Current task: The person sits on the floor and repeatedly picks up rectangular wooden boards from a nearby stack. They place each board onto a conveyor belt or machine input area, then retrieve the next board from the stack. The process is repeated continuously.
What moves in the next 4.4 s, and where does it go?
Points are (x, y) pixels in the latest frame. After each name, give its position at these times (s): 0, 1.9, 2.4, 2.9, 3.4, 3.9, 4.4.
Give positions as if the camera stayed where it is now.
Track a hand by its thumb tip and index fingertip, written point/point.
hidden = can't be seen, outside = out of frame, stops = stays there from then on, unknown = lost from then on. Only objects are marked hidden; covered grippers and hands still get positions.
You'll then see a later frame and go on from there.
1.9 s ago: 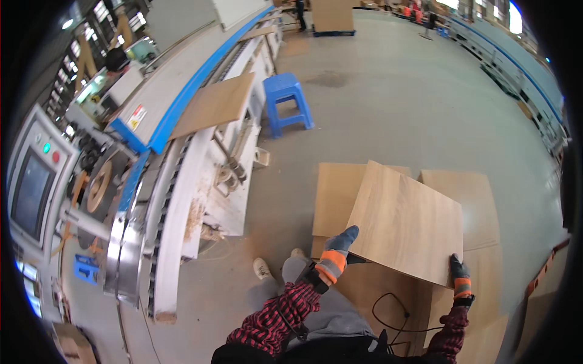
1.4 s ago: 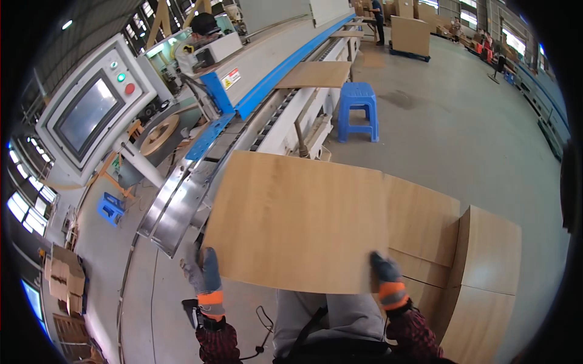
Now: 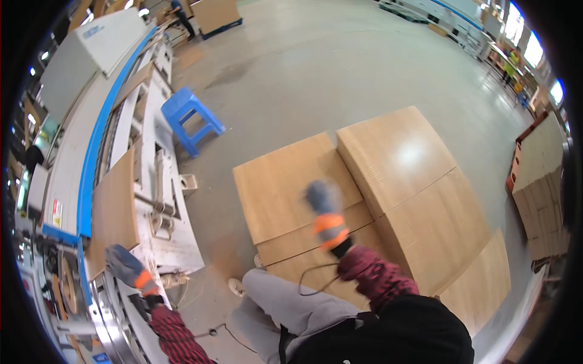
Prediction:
light wooden board: (112, 214) (108, 100) stops
light wooden board: (396, 157) (249, 242) (116, 331) (98, 276) (137, 62) stops
light wooden board: hidden (349, 166) (349, 166) (349, 166) (340, 173) (318, 186) (198, 277)
left hand: (125, 246)/(118, 242) (205, 297)/(198, 282) (165, 345)/(149, 341) (125, 283)/(117, 282) (280, 237)/(276, 235) (268, 240)/(275, 244) (171, 353)/(172, 353)
right hand: (325, 196)/(321, 186) (336, 206)/(338, 205) (168, 292)/(171, 288) (136, 240)/(142, 238) (376, 167)/(384, 167) (373, 178)/(385, 180) (276, 246)/(277, 249)

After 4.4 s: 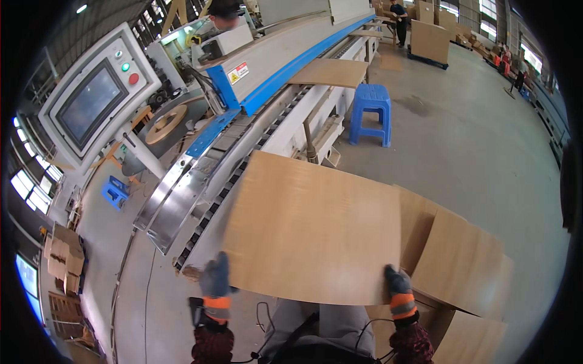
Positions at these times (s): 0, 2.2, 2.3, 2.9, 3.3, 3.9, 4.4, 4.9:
light wooden board: (314, 232) (343, 68) stops
light wooden board: (457, 264) (440, 248) (437, 247) (270, 216) (229, 185) (290, 138) (328, 102) (370, 35)
light wooden board: hidden (461, 264) (461, 264) (461, 264) (461, 264) (461, 264) (456, 268) (452, 252)
left hand: (230, 260)/(227, 259) (392, 245)/(387, 256) (390, 244)/(386, 254) (201, 241)/(177, 228) (224, 217)/(221, 209) (250, 153)/(252, 149) (309, 139)/(303, 127) (403, 249)/(398, 254)
right hand: (391, 266)/(387, 269) (465, 282)/(464, 291) (463, 281)/(459, 290) (336, 262)/(332, 264) (280, 214)/(278, 213) (336, 160)/(334, 161) (485, 294)/(486, 304) (470, 283)/(477, 293)

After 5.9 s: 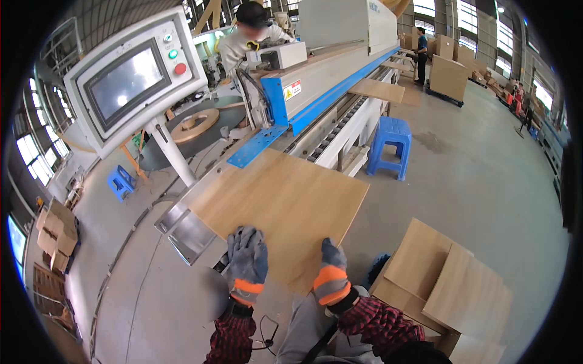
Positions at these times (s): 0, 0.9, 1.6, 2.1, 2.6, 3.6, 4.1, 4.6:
light wooden board: (278, 209) (405, 73) stops
light wooden board: (466, 293) (454, 293) (457, 280) (386, 255) (290, 208) (396, 102) stops
light wooden board: hidden hidden (468, 297) (468, 297) (468, 297) (461, 303) (462, 289) (437, 270)
left hand: (267, 245)/(262, 236) (350, 232)/(350, 224) (401, 284)/(394, 290) (251, 269)/(243, 273) (274, 244)/(271, 229) (405, 291)/(403, 292) (415, 292)/(407, 293) (354, 283)/(353, 276)
right hand: (328, 239)/(322, 238) (473, 301)/(479, 306) (468, 307)/(465, 312) (401, 272)/(394, 275) (329, 233)/(323, 234) (480, 322)/(480, 327) (475, 312)/(479, 322) (448, 296)/(445, 296)

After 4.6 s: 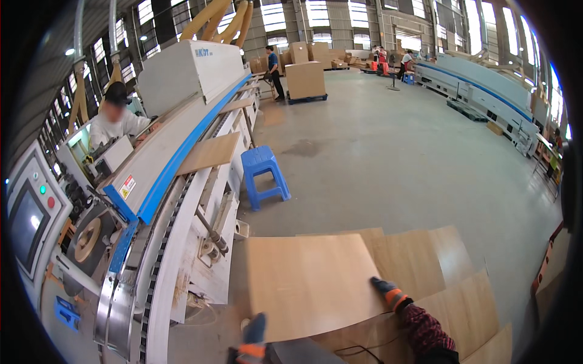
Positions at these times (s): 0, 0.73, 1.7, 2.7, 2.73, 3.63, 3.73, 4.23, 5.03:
light wooden board: (312, 284) (100, 324) (177, 216) (181, 181) stops
light wooden board: (407, 264) (407, 264) (382, 274) (285, 290) (269, 296) (158, 289) (160, 279) (175, 231) (188, 170)
light wooden board: hidden hidden hidden (424, 262) (424, 262) (424, 262) (424, 262) (424, 262) (324, 267)
left hand: (257, 325)/(255, 319) (149, 339)/(147, 332) (167, 234)/(164, 232) (241, 337)/(245, 339) (224, 344)/(227, 348) (149, 312)/(148, 307) (151, 300)/(149, 296) (159, 248)/(156, 245) (278, 280)/(278, 285)
right hand: (370, 281)/(369, 281) (189, 319)/(192, 318) (395, 254)/(399, 255) (355, 278)/(359, 282) (343, 282)/(343, 286) (190, 291)/(198, 290) (192, 280)/(197, 278) (326, 277)/(327, 277) (375, 275)/(386, 277)

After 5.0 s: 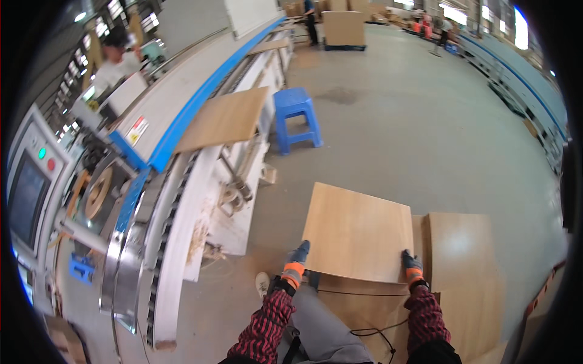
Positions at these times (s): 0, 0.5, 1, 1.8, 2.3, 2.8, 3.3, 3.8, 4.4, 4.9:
light wooden board: (357, 233) (213, 310) (140, 292) (204, 168) (233, 88) stops
light wooden board: (469, 314) (469, 314) (469, 314) (469, 314) (450, 319) (453, 320) (428, 301) (417, 282) (223, 289) (151, 275)
left hand: (307, 243)/(305, 248) (151, 322)/(145, 327) (159, 307)/(156, 304) (178, 191)/(175, 185) (384, 320)/(375, 303) (413, 323)/(419, 327) (378, 316)/(382, 311) (379, 314)/(369, 312) (171, 324)/(160, 311) (169, 304)/(161, 298)
right hand: (406, 251)/(415, 255) (314, 290)/(310, 292) (205, 288)/(208, 283) (435, 321)/(432, 329) (498, 314)/(500, 322) (494, 311)/(493, 319) (467, 308)/(476, 310) (469, 288)/(462, 287) (350, 247)/(339, 240) (209, 251)/(211, 251)

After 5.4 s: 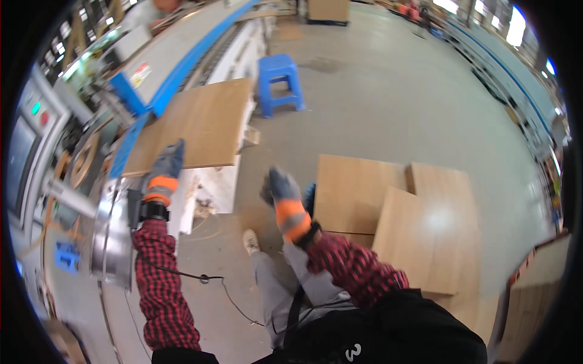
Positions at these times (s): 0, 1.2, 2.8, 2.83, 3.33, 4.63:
light wooden board: (193, 127) (260, 13) stops
light wooden board: (416, 243) (314, 234) (217, 93) stops
light wooden board: hidden (425, 248) (420, 252) (421, 252) (408, 233) (158, 211)
left hand: (180, 147)/(180, 147) (237, 270)/(234, 263) (345, 239)/(343, 230) (359, 250)/(358, 242) (370, 246)/(369, 245) (188, 263)/(156, 255)
right hand: (282, 175)/(276, 178) (382, 255)/(380, 258) (459, 275)/(460, 282) (459, 275)/(461, 283) (451, 259)/(451, 272) (236, 240)/(234, 221)

